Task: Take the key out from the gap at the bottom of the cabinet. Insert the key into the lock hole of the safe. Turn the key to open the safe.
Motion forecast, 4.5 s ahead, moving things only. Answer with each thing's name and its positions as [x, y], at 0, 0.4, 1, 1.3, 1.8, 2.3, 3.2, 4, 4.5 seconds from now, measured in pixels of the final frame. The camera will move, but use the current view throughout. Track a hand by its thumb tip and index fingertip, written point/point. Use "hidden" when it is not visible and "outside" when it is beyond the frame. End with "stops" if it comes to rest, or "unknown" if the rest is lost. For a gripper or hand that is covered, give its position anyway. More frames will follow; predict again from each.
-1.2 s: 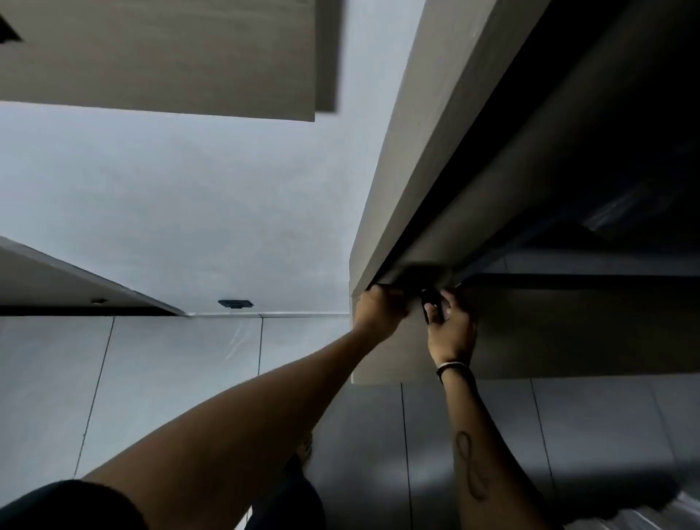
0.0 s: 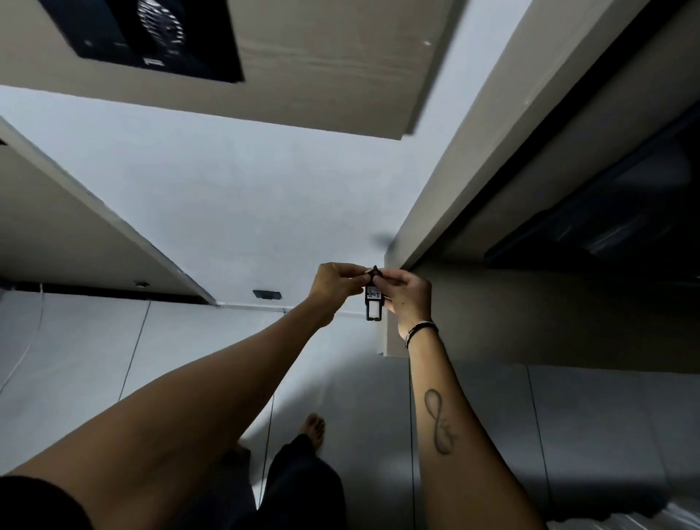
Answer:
key with black tag: [374, 295] [283, 254] [62, 60] outside hidden outside outside outside outside
left hand: [368, 281]/[371, 277] [274, 241]/[274, 238] [44, 27]/outside outside unknown
right hand: [373, 284]/[375, 276] [284, 242]/[294, 237] [65, 42]/[89, 19] outside unknown

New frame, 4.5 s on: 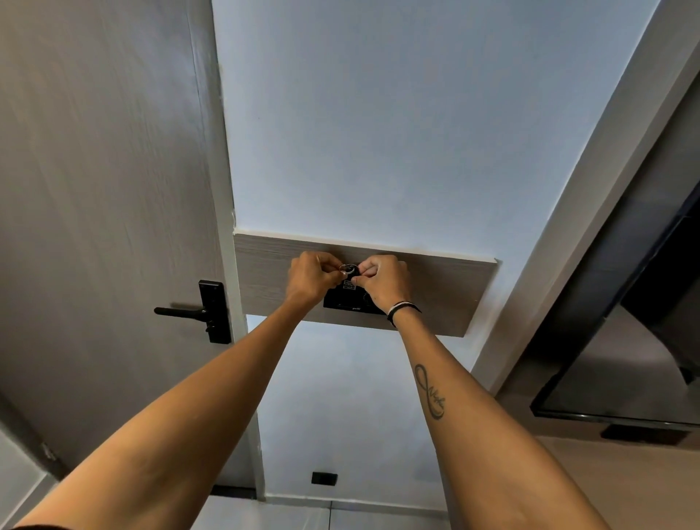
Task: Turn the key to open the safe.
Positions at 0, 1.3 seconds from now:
left hand: [343, 275]/[341, 272] [333, 270]/[316, 231]
right hand: [350, 281]/[357, 276] [391, 277]/[413, 243]

